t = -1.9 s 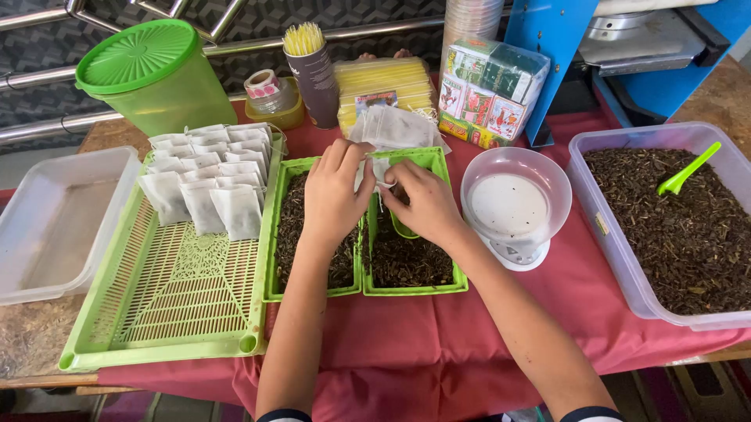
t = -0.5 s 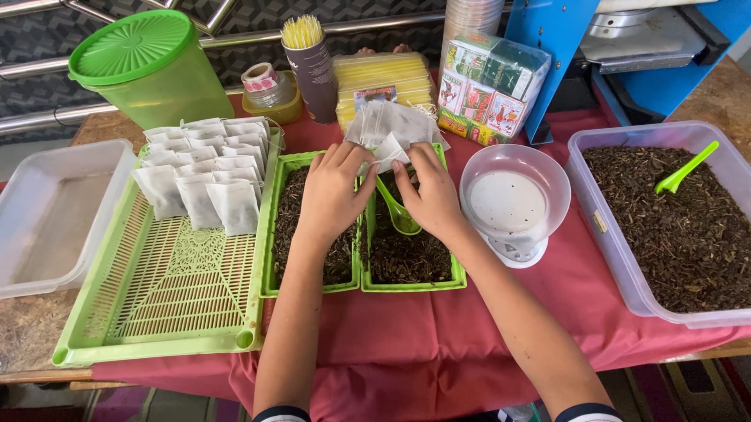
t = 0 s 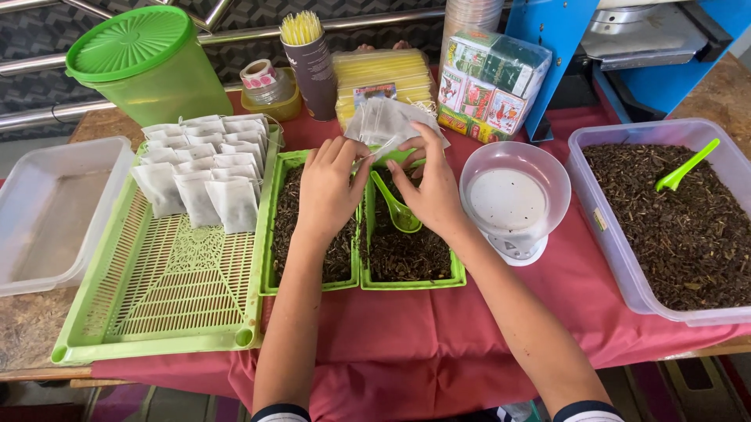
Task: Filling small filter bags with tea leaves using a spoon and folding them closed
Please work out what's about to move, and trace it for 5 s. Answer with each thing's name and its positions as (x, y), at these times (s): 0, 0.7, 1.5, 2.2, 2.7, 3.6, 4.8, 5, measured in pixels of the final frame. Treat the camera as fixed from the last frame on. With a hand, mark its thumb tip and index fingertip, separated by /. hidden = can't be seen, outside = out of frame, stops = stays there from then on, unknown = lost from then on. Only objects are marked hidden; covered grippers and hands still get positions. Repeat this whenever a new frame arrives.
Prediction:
white filter bag: (383, 151) (386, 159) (372, 152) (377, 170) (361, 147) (360, 142) stops
green plastic scoop: (397, 207) (397, 207) (397, 207) (397, 207) (397, 207) (393, 198) (377, 247) (381, 224)
left hand: (371, 158)/(364, 158) (385, 170)/(377, 166) (364, 173)/(359, 167) (371, 169)/(375, 159) (343, 145)/(343, 145) stops
right hand: (392, 164)/(413, 126) (390, 169)/(389, 163) (381, 186)/(378, 169) (392, 184)/(391, 173) (384, 174)/(386, 151) (383, 190)/(381, 173) (364, 225)/(365, 225) (370, 204)/(379, 205)

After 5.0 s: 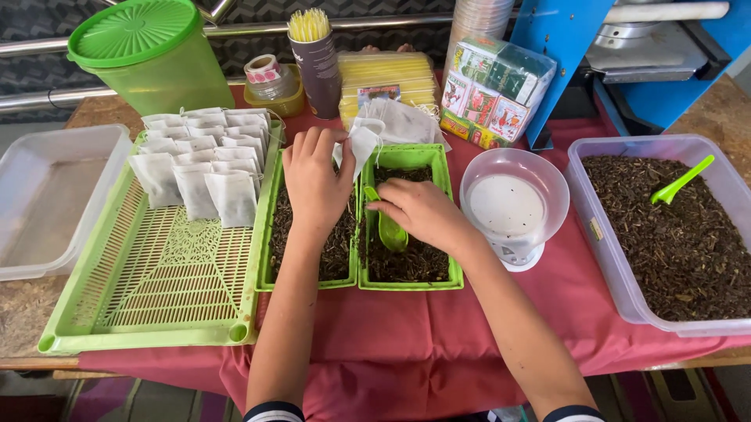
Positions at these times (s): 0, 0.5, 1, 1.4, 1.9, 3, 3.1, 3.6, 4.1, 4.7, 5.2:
green plastic scoop: (386, 223) (388, 238) (396, 190) (381, 233) (385, 253) (402, 175) (398, 177) (395, 178) (394, 184) (395, 175) (406, 171)
right hand: (372, 204)/(381, 205) (374, 213)/(378, 222) (391, 180)/(393, 174) (375, 209)/(365, 205) (373, 244)/(369, 254) (398, 171)/(394, 163) (396, 172)/(395, 164) (393, 173)/(391, 168) (394, 180)/(387, 172) (396, 175)/(391, 165) (400, 171)/(399, 162)

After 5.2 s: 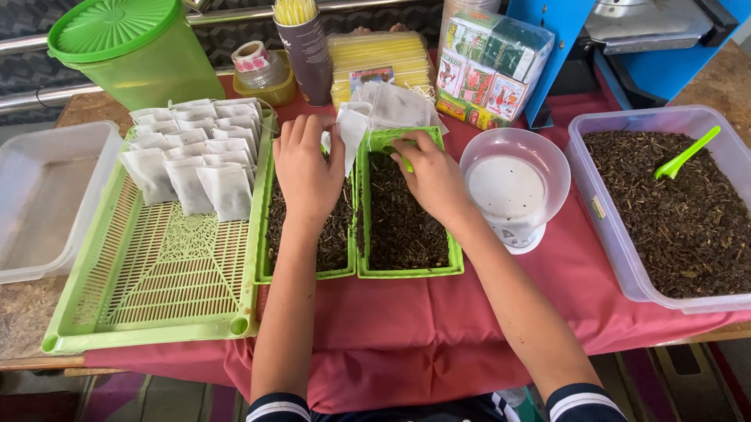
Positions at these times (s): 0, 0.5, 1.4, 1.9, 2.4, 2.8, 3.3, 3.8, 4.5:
green plastic scoop: (399, 157) (386, 166) (406, 175) (418, 217) (406, 180) (424, 223) (414, 170) (399, 238) (412, 222)
right hand: (395, 157)/(393, 147) (392, 159)/(384, 154) (398, 160)/(399, 167) (406, 196)/(413, 214) (395, 165)/(396, 172) (404, 204)/(411, 222) (408, 161)/(407, 165) (384, 224)/(378, 230) (399, 200)/(393, 215)

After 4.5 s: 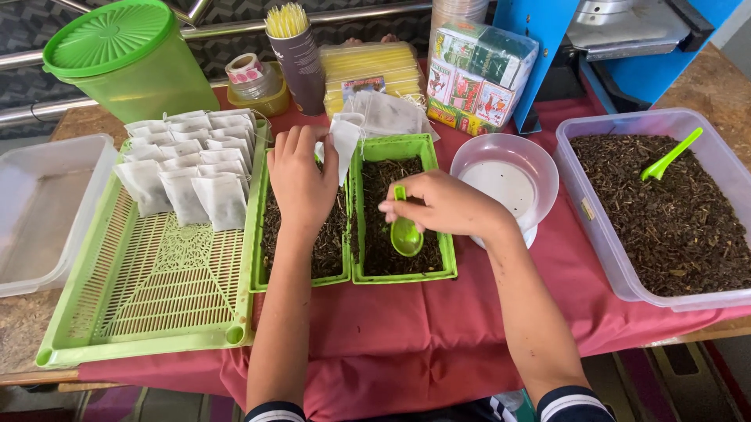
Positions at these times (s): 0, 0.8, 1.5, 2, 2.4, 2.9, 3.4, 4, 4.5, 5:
green plastic scoop: (405, 226) (413, 219) (410, 231) (406, 233) (405, 228) (382, 199) (403, 157) (406, 186) (406, 201) (397, 199)
right hand: (391, 205)/(386, 220) (393, 199)/(405, 215) (386, 212)/(394, 224) (381, 214)/(385, 223) (386, 206)/(391, 219) (382, 203)/(384, 204) (400, 149)/(398, 143) (392, 163)/(402, 174) (391, 178)/(406, 192) (384, 176)/(397, 192)

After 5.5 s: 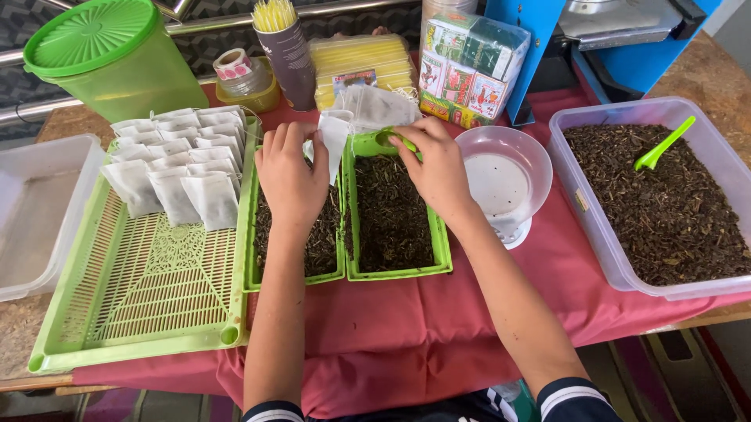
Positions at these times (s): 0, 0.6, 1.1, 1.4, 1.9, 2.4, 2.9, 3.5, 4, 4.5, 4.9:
white filter bag: (333, 136) (332, 137) (331, 137) (332, 137) (328, 140) (336, 151) (348, 163) (354, 170) (351, 171) (359, 175) (353, 177)
green plastic scoop: (395, 141) (383, 167) (389, 201) (391, 211) (386, 217) (382, 193) (412, 148) (407, 147) (395, 156) (401, 154) (389, 154)
left hand: (316, 138)/(314, 135) (315, 137)/(313, 136) (315, 139)/(312, 137) (315, 139)/(314, 137) (312, 138)/(313, 135) (320, 151)/(326, 142) (335, 158)/(342, 152) (347, 165)/(353, 157) (351, 164)/(356, 158) (374, 188)/(369, 150) (369, 194)/(368, 153)
right hand: (395, 138)/(394, 130) (387, 161)/(385, 156) (390, 190)/(391, 196) (385, 196)/(387, 211) (374, 192)/(379, 219) (390, 151)/(383, 175) (439, 111)/(418, 138) (433, 115)/(415, 140) (415, 126)/(398, 147) (419, 125)/(402, 144) (384, 146)/(383, 150)

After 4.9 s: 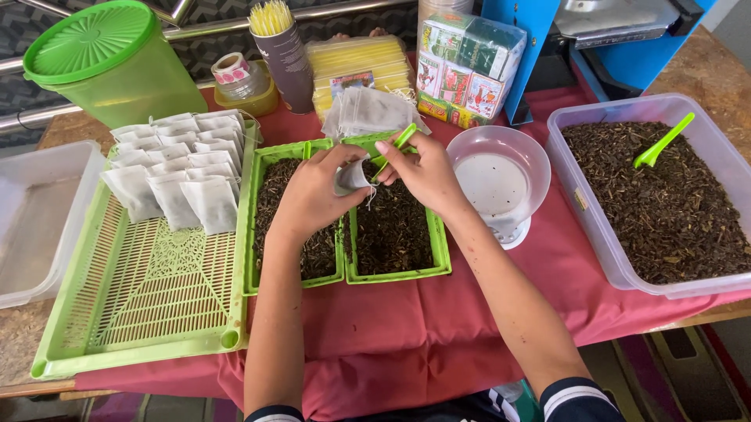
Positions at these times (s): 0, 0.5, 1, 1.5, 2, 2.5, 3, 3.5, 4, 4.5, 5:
white filter bag: (352, 177) (351, 176) (350, 174) (351, 172) (347, 172) (346, 171) (347, 169) (346, 168) (351, 168) (345, 167) (327, 156)
green plastic scoop: (387, 154) (371, 154) (371, 159) (377, 147) (385, 144) (384, 145) (370, 149) (368, 148) (373, 143) (390, 130) (396, 155)
left hand: (368, 193)/(366, 153) (368, 189)/(361, 151) (368, 183)/(356, 156) (364, 177)/(353, 146) (356, 180)/(351, 150) (354, 178)/(348, 148) (354, 175)/(344, 142) (357, 174)/(342, 141) (340, 166)/(344, 140) (332, 155)/(334, 148) (313, 138)/(310, 134)
right hand: (382, 146)/(382, 150) (370, 164)/(364, 152) (368, 161)/(358, 151) (384, 145)/(378, 136) (402, 136)/(400, 126) (400, 139)/(398, 130) (382, 146)/(376, 140) (381, 147)/(375, 141) (390, 140)/(385, 135) (409, 129)/(407, 121) (400, 158)/(396, 152)

